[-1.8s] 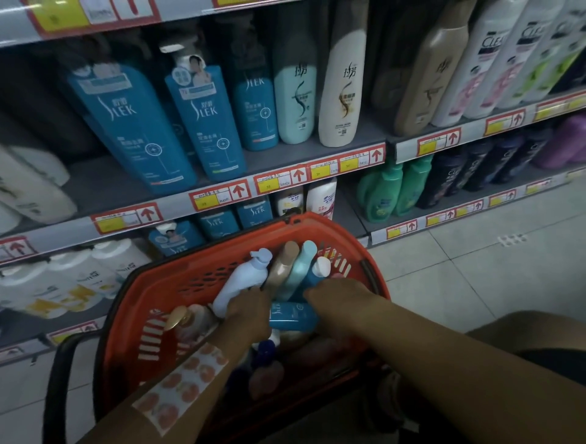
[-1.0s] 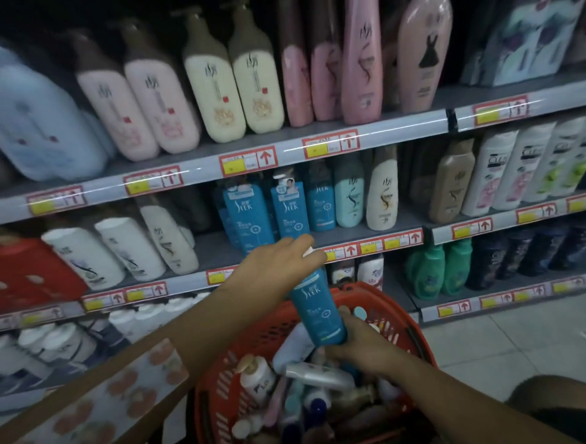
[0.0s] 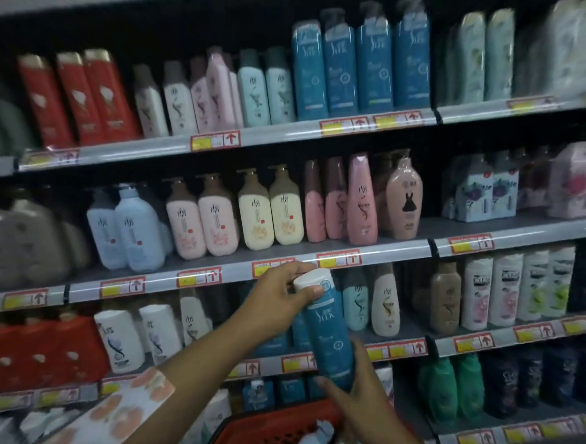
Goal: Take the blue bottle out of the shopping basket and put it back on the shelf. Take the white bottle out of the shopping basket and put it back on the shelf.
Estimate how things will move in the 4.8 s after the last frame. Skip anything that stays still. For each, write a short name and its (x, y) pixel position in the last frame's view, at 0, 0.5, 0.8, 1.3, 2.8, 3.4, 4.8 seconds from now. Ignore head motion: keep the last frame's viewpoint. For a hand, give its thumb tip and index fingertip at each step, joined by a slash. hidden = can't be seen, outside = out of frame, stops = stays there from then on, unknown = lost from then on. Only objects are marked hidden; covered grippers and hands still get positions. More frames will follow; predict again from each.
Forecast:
teal blue Slek bottle: (327, 330) (325, 173) (312, 88) (314, 61) (309, 73) (309, 82) (309, 82)
pale blue-white pump bottle: (318, 435) (318, 435) (318, 435) (318, 435) (318, 435) (318, 435) outside
left hand: (320, 287)/(321, 271) (312, 109)/(312, 100) (297, 12)/(287, 14) (304, 74)/(303, 45) (307, 105)/(307, 88) (273, 254)/(268, 245) outside
right hand: (315, 380)/(335, 334) (312, 208)/(342, 174) (299, 117)/(325, 104) (306, 86)/(334, 63) (310, 114)/(318, 99) (298, 268)/(314, 249) (332, 438)/(319, 414)

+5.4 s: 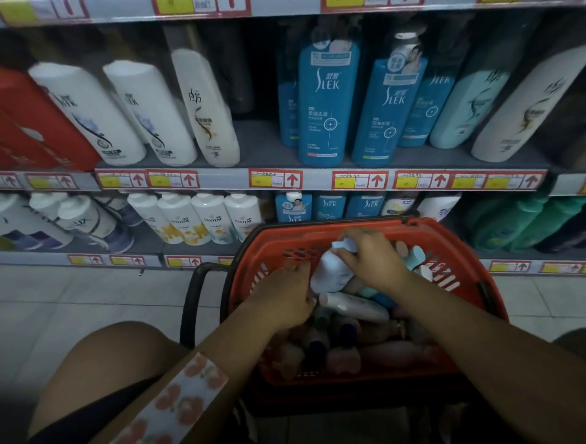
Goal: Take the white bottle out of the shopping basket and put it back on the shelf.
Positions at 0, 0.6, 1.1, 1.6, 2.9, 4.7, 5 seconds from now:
pale blue-white pump bottle: (333, 269) (364, 281) (310, 220) (217, 220) outside outside outside
left hand: (316, 297)/(314, 259) (370, 316)/(359, 287) (318, 253)/(310, 227) (230, 242)/(260, 239) outside outside outside
right hand: (334, 249)/(340, 243) (377, 184)/(382, 210) (348, 85)/(343, 66) (221, 68)/(230, 52) outside outside outside

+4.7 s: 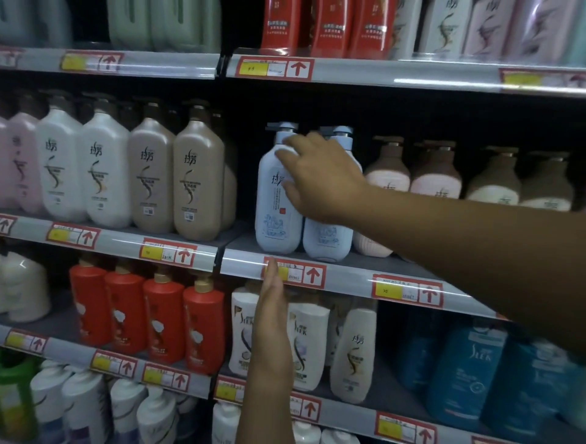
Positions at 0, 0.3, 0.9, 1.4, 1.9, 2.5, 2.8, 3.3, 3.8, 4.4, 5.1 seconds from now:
pale blue-white pump bottle: (278, 194) (282, 209) stops
left hand: (282, 254)/(264, 237) (320, 305)/(304, 278) outside outside outside outside outside outside outside outside outside
right hand: (284, 180)/(282, 151) (351, 282)/(342, 256) outside outside outside outside outside outside outside outside outside

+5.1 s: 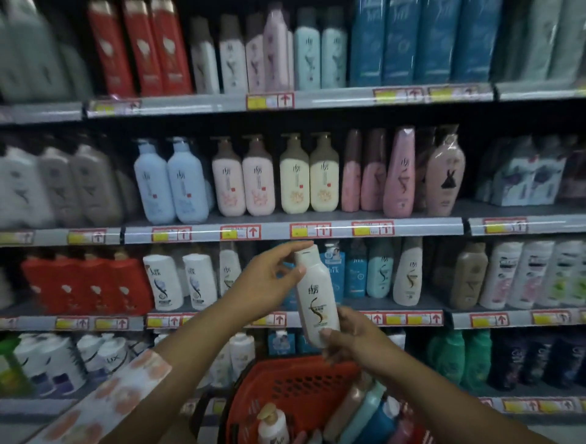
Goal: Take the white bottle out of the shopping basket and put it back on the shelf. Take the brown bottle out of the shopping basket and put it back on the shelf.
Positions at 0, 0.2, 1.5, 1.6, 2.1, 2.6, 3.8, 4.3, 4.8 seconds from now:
white bottle with gold swirl: (316, 297) (308, 266) (241, 101) (228, 79) (221, 24) (228, 50) hidden hidden hidden
left hand: (305, 267)/(315, 242) (293, 235)/(304, 204) (235, 79)/(220, 22) (222, 56)/outside (229, 41)/(214, 6) (227, 67)/(230, 47) (285, 343)/(276, 325) (300, 401)/(293, 378) (349, 398)/(353, 369)
right hand: (321, 332)/(318, 312) (314, 302)/(311, 288) (256, 141)/(256, 135) (242, 116)/(244, 116) (227, 51)/(232, 48) (234, 73)/(241, 74) (312, 342)/(315, 311) (345, 430)/(340, 405) (376, 423)/(372, 411)

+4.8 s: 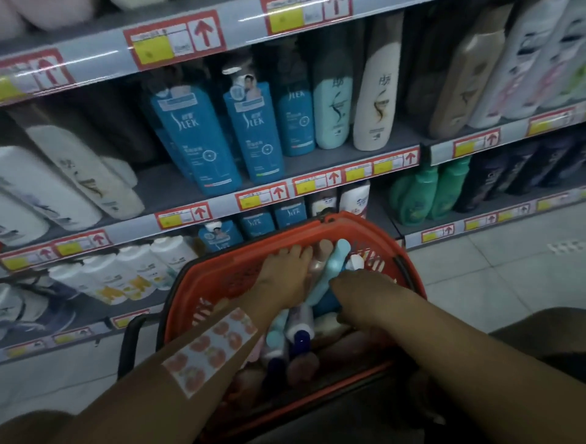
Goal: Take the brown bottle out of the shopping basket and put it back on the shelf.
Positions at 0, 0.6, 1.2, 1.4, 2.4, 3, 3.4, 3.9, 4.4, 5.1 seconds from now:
brown shampoo bottle: (318, 263) (313, 263) (281, 289) (269, 309) (245, 280) (249, 238) (231, 160) (312, 31) (186, 54) (374, 121)
left hand: (308, 280)/(310, 246) (330, 257)/(320, 249) (263, 306)/(266, 271) (233, 296)/(229, 269) (151, 264)/(145, 258) (117, 202)/(125, 166) outside unknown
right hand: (341, 308)/(336, 293) (360, 291)/(354, 279) (277, 341)/(263, 322) (240, 364)/(237, 332) (202, 383)/(201, 332) (191, 277)/(194, 269) (87, 195)/(144, 171) unknown

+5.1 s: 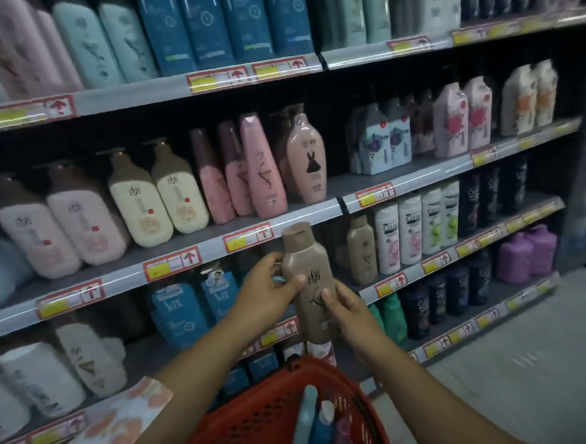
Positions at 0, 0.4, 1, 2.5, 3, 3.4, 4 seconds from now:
brown shampoo bottle: (309, 282) (332, 273) (343, 259) (335, 254) stops
left hand: (303, 276)/(297, 258) (323, 260)/(317, 249) (338, 255)/(335, 245) (326, 249)/(318, 236) (328, 249)/(320, 236) (333, 245)/(328, 244) (331, 246)/(319, 231)
right hand: (320, 288)/(312, 280) (349, 286)/(338, 272) (337, 288)/(355, 272) (331, 279)/(348, 266) (335, 279)/(348, 267) (335, 285)/(348, 276) (339, 286)/(352, 277)

